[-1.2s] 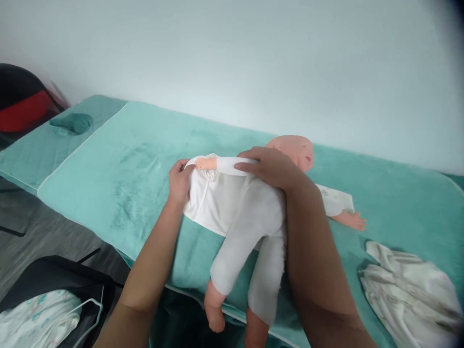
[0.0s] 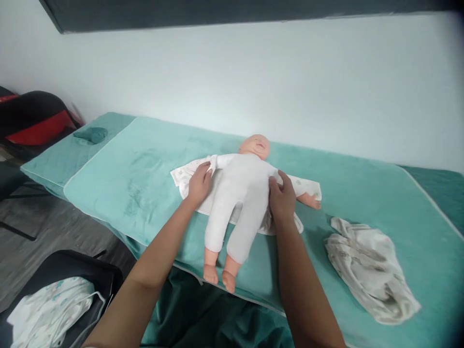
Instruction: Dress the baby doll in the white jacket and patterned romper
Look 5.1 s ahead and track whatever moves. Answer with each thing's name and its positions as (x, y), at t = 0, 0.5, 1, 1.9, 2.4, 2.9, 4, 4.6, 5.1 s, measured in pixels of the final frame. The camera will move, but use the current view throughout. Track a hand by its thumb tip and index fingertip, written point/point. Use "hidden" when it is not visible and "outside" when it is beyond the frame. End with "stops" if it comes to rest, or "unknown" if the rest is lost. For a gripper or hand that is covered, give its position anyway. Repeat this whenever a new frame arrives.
baby doll: (244, 188) (232, 189) (232, 191) (226, 183) (220, 192) (215, 183) (221, 192) stops
white baby jacket: (210, 189) (260, 208) (234, 187) (261, 205) (255, 202) (265, 198) (230, 183) stops
left hand: (210, 170)/(213, 166) (222, 156)/(222, 163) (236, 158)/(239, 159) (268, 177)/(277, 172) (254, 165)/(264, 165) (255, 169)/(259, 161) (199, 183)/(199, 186) (172, 171)/(177, 166) (165, 165)/(164, 163)
right hand: (270, 177)/(276, 172) (253, 181)/(257, 168) (254, 180)/(257, 168) (323, 179)/(320, 178) (279, 183)/(281, 188) (303, 176)/(287, 173) (258, 199)/(249, 190) (260, 197)/(252, 190) (291, 197)/(303, 195)

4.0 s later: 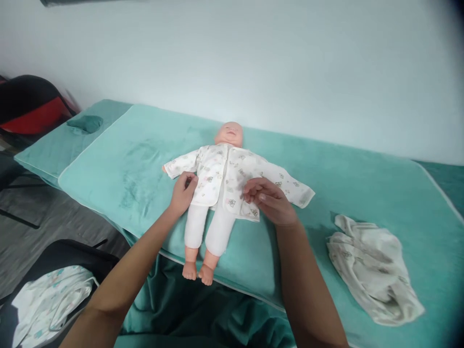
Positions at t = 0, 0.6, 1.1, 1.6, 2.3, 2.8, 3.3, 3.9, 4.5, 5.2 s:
baby doll: (220, 186) (220, 186) (220, 186) (220, 186) (220, 186) (220, 186) (220, 186) (220, 186) (220, 186) (227, 170)
white baby jacket: (228, 177) (224, 178) (226, 177) (227, 178) (227, 178) (225, 177) (221, 176) (219, 174) (223, 175) (231, 159)
left hand: (196, 177)/(197, 179) (169, 163)/(174, 157) (161, 157)/(161, 155) (166, 158)/(167, 156) (157, 152)/(157, 150) (159, 154)/(156, 149) (163, 162)/(158, 153) (160, 170)/(166, 162) (175, 172)/(181, 168) (211, 154)/(214, 149)
right hand: (258, 195)/(249, 185) (260, 192)/(252, 184) (294, 192)/(307, 190) (292, 185)/(296, 178) (297, 178)/(306, 168) (254, 169)/(254, 168) (232, 150)/(238, 156) (221, 204)/(225, 193) (251, 194)/(255, 192) (252, 166)/(251, 170)

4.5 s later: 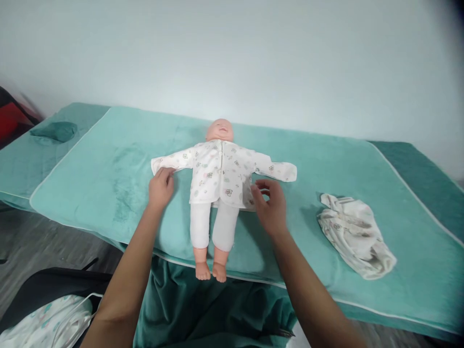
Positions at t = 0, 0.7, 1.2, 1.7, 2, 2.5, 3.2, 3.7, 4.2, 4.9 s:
baby doll: (218, 184) (224, 167) (224, 168) (224, 168) (224, 168) (224, 168) (224, 168) (223, 164) stops
white baby jacket: (221, 173) (227, 156) (227, 157) (228, 158) (228, 158) (228, 158) (228, 158) (225, 151) stops
left hand: (171, 176)/(177, 171) (206, 153)/(207, 148) (198, 157)/(197, 156) (197, 164)/(195, 162) (198, 166)/(196, 165) (197, 171)/(197, 175) (210, 192)/(200, 173) (211, 177)/(201, 157) unknown
right hand: (252, 188)/(254, 185) (248, 161)/(246, 165) (257, 164)/(258, 166) (257, 165)/(256, 168) (258, 165)/(256, 170) (281, 188)/(278, 187) (251, 196)/(264, 174) (236, 177)/(243, 160) (247, 173)/(248, 169) (250, 180)/(250, 169)

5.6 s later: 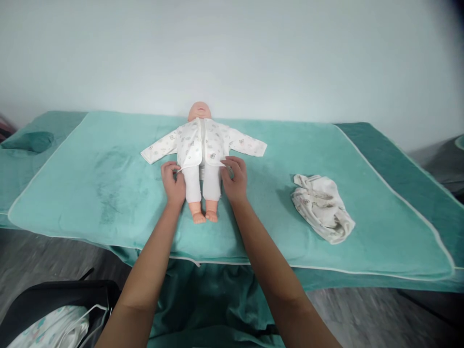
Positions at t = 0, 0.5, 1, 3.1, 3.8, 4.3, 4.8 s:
patterned romper pants: (322, 208) (322, 208) (291, 196) (138, 265) (159, 259) (166, 245) (178, 257)
left hand: (178, 175)/(180, 170) (176, 177)/(183, 171) (188, 185)/(194, 180) (174, 223)/(178, 211) (174, 230)/(175, 227) (169, 200)/(183, 193) (182, 211)/(190, 201)
right hand: (225, 168)/(221, 163) (259, 190)/(261, 180) (279, 178)/(280, 170) (136, 178)/(155, 183) (164, 184)/(168, 189) (172, 206)/(175, 204) (180, 245)/(180, 230)

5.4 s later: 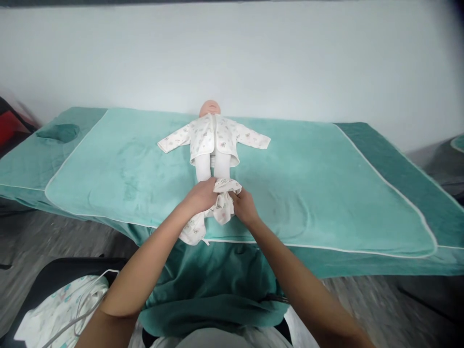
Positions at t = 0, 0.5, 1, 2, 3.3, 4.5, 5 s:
patterned romper pants: (215, 207) (219, 196) (220, 179) (213, 173) (211, 169) (212, 175) (215, 189)
left hand: (219, 189)/(219, 190) (226, 188)/(229, 177) (216, 154)/(222, 153) (219, 151)/(212, 151) (209, 153)/(209, 155) (213, 156)/(207, 158) (205, 179)/(204, 181)
right hand: (226, 189)/(225, 188) (238, 177)/(240, 180) (234, 167)/(230, 166) (231, 154)/(228, 147) (215, 166)/(211, 164) (213, 171)/(212, 170) (212, 175)/(209, 176)

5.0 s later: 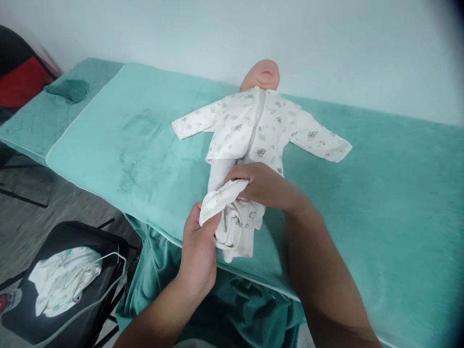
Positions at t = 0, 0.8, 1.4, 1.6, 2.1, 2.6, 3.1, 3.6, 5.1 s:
white baby jacket: (253, 127) (253, 127) (253, 127) (253, 127) (253, 127) (253, 127) (253, 127) (253, 127) (261, 119)
patterned romper pants: (233, 218) (224, 222) (225, 223) (226, 224) (226, 219) (226, 206) (229, 194) (228, 197) (234, 201)
left hand: (221, 206)/(219, 202) (205, 224)/(202, 220) (208, 222)/(204, 214) (204, 221)/(206, 209) (205, 204)/(204, 201) (206, 168)/(205, 170) (218, 144)/(216, 150) (207, 187)/(202, 201) (228, 161)/(240, 145)
right hand: (235, 190)/(228, 190) (224, 199)/(228, 200) (223, 200)/(228, 202) (222, 202)/(229, 202) (226, 200)/(230, 198) (224, 190)/(230, 186) (233, 179)/(233, 177) (235, 176)/(237, 176) (252, 155)/(262, 152)

